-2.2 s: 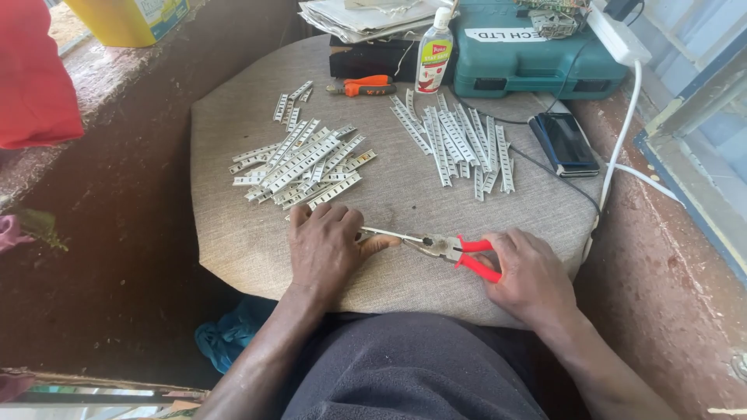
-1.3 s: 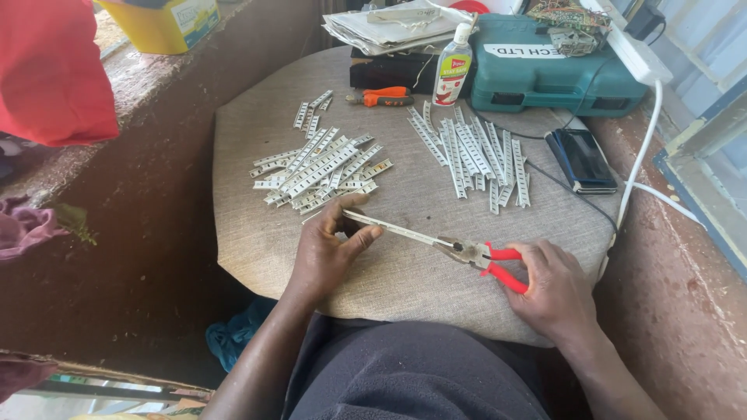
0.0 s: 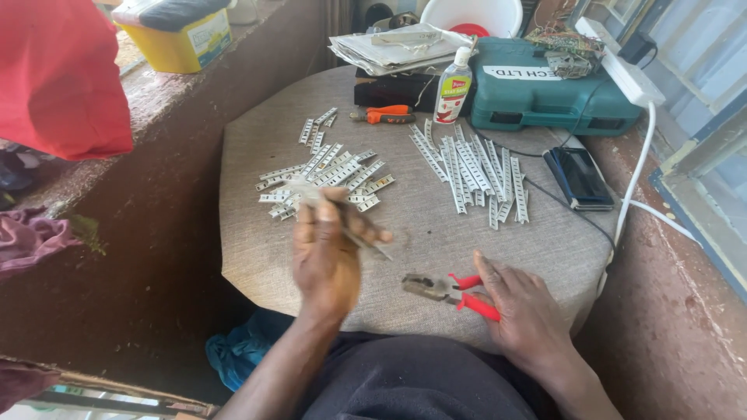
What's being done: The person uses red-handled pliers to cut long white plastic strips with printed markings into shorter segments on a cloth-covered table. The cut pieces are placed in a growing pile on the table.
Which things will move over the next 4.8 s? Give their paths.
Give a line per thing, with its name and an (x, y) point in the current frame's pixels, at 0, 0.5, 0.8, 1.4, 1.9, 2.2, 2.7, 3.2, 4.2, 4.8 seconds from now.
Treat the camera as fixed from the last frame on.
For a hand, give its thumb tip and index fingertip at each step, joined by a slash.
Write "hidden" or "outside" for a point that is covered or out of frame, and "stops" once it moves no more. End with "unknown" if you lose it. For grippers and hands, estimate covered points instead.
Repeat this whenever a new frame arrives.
red-handled pliers: (455, 294) (487, 298) (482, 290) (471, 296) (467, 301) (466, 304) (468, 300) (458, 303) (457, 306) (453, 302)
white slotted strip: (342, 223) (365, 249) (364, 245) (366, 232) (366, 234) (366, 230) (369, 225) (369, 222) (375, 220) (383, 205)
left hand: (327, 207)/(345, 196) (397, 245)/(399, 237) (394, 247)/(407, 231) (394, 246)/(415, 230) (396, 247)/(397, 241) (401, 245)/(396, 239) (405, 235)/(387, 242) (412, 233)/(378, 247) (398, 226)/(380, 248) (419, 228)/(402, 239)
right hand: (475, 303)/(477, 252) (498, 321)/(490, 291) (491, 312)/(476, 290) (479, 318)/(486, 335) (476, 324)/(489, 343) (477, 329)/(487, 355) (472, 329)/(475, 343) (465, 331)/(444, 321) (465, 336)/(452, 343) (464, 329)/(444, 329)

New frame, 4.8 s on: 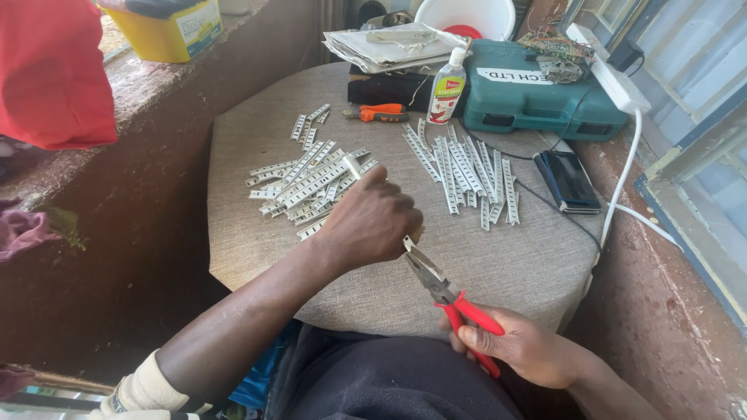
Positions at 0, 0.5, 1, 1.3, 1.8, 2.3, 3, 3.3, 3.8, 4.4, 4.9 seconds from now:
red-handled pliers: (451, 302) (448, 299) (449, 303) (491, 277) (475, 268) (461, 272) (456, 267) (455, 263) (452, 259) (458, 259) (460, 260)
white slotted strip: (381, 203) (379, 208) (370, 219) (370, 240) (359, 249) (362, 259) (360, 259) (358, 253) stops
left hand: (417, 227)/(400, 238) (404, 226)/(390, 242) (408, 229)/(387, 253) (414, 247)/(404, 247) (407, 266)/(379, 269) (397, 262)/(392, 271) (410, 269)/(388, 267) (406, 262)/(379, 264) (408, 258)/(380, 261) (411, 262)/(382, 266) (399, 266)/(378, 267)
right hand: (462, 330)/(441, 330) (459, 322)/(435, 328) (459, 330)/(442, 338) (500, 306)/(497, 267) (504, 290)/(494, 238) (487, 280)/(480, 239) (473, 273)/(481, 247) (470, 270)/(482, 242) (472, 263)/(483, 247) (482, 261)/(479, 226) (492, 258)/(487, 230)

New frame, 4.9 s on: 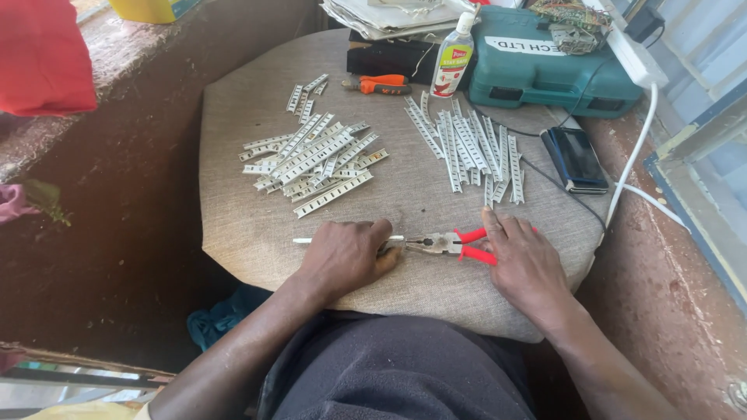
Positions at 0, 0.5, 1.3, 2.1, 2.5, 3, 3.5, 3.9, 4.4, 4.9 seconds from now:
red-handled pliers: (458, 244) (449, 244) (449, 243) (449, 242) (447, 246) (451, 250) (455, 257) (464, 259) (463, 244) (461, 238)
left hand: (396, 251)/(374, 252) (409, 255)/(375, 252) (408, 251)/(376, 252) (404, 247)/(379, 251) (403, 245)/(377, 249) (407, 248)/(379, 249) (417, 269)/(383, 241) (412, 249)/(383, 240) (409, 254)/(392, 240) (398, 241)/(391, 243)
right hand: (490, 242)/(487, 214) (479, 244)/(483, 205) (474, 246)/(478, 213) (463, 245)/(484, 230) (463, 254)/(486, 243) (462, 261)/(487, 252) (457, 271)/(468, 236) (460, 275)/(475, 241) (477, 248)/(477, 235) (490, 245)/(477, 211)

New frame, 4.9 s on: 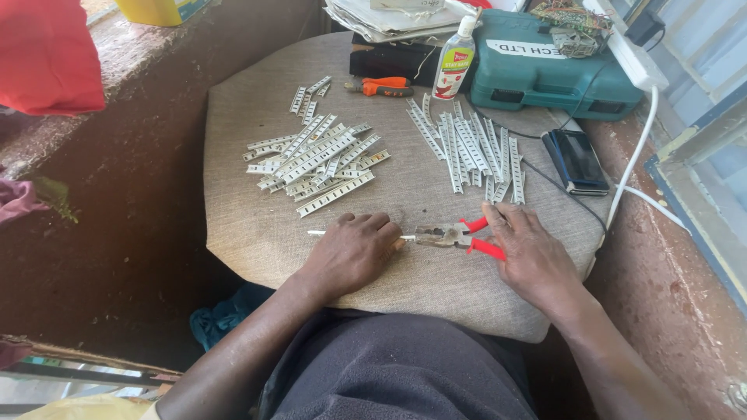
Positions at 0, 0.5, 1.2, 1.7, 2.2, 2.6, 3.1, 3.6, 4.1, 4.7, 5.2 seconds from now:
red-handled pliers: (466, 236) (459, 239) (461, 239) (464, 242) (460, 243) (458, 243) (458, 248) (460, 247) (459, 249) stops
left hand: (403, 238)/(396, 240) (398, 236)/(397, 236) (401, 238)/(392, 237) (408, 247)/(390, 247) (406, 242)/(385, 246) (407, 239)/(385, 245) (411, 248)/(381, 251) (414, 254)/(380, 253) (417, 257)/(377, 255) (412, 247)/(379, 250) (412, 245)/(379, 247)
right hand: (495, 243)/(481, 209) (485, 242)/(479, 216) (475, 243)/(475, 226) (484, 246)/(482, 222) (473, 249)/(477, 236) (474, 252)/(479, 238) (473, 254)/(478, 236) (475, 255)/(474, 236) (476, 259)/(470, 239) (478, 253)/(480, 249) (480, 255)/(482, 248)

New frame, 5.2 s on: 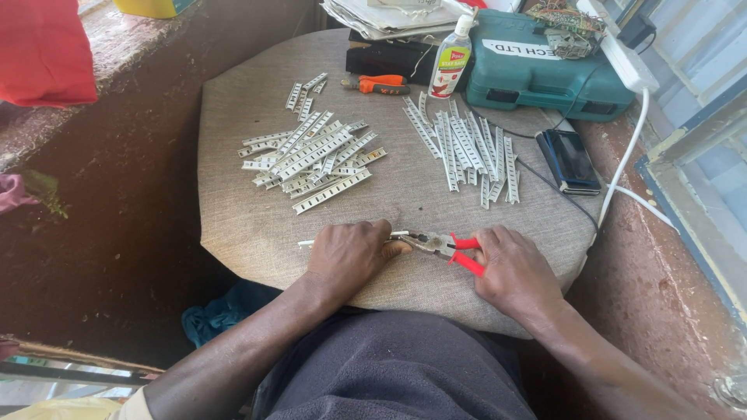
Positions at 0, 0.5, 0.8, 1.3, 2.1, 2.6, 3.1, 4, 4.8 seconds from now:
red-handled pliers: (451, 249) (454, 251) (467, 238) (464, 242) (471, 245) (470, 246) (468, 243) (500, 240) (461, 235)
white slotted strip: (354, 239) (357, 239) (351, 231) (354, 231) (315, 158) stops
white slotted strip: hidden hidden hidden hidden hidden (443, 140) (426, 163) (401, 217) (361, 214)
left hand: (409, 244)/(376, 246) (412, 252)/(379, 248) (409, 254)/(375, 237) (411, 252)/(377, 238) (365, 154)/(357, 131) (450, 164)/(469, 162) (429, 168)/(442, 161) (404, 230)/(397, 220) (363, 221)/(369, 219)
right hand: (476, 255)/(477, 248) (476, 261)/(475, 237) (473, 259)/(492, 226) (469, 261)/(492, 228) (480, 264)/(499, 233) (482, 263)/(498, 234) (481, 259)/(499, 234) (490, 243)/(501, 260) (472, 255)/(480, 238)

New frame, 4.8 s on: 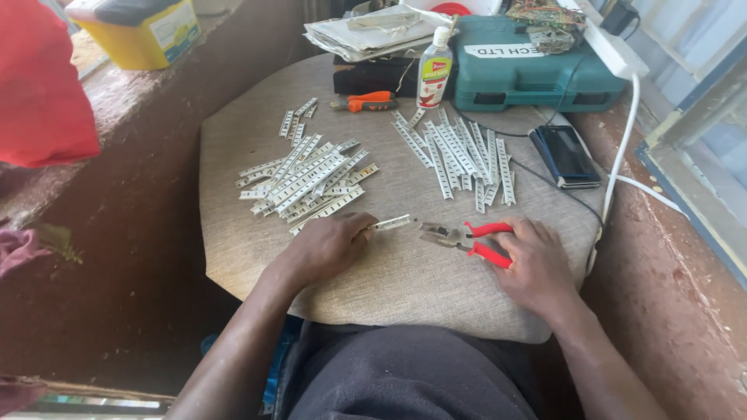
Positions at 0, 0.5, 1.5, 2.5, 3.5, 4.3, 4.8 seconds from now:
red-handled pliers: (467, 239) (460, 235) (450, 236) (454, 241) (456, 246) (455, 250) (462, 246)
white slotted strip: (364, 229) (364, 238) (362, 241) stops
left hand: (366, 236)/(372, 233) (373, 238)/(375, 240) (384, 240)/(377, 243) (389, 248)/(375, 250) (393, 246)/(379, 244) (397, 252)/(375, 254) (392, 249)/(371, 254)
right hand: (479, 259)/(486, 240) (472, 249)/(487, 237) (468, 255)/(483, 239) (458, 258)/(481, 231) (459, 261)/(488, 234) (477, 254)/(463, 218) (486, 249)/(476, 221)

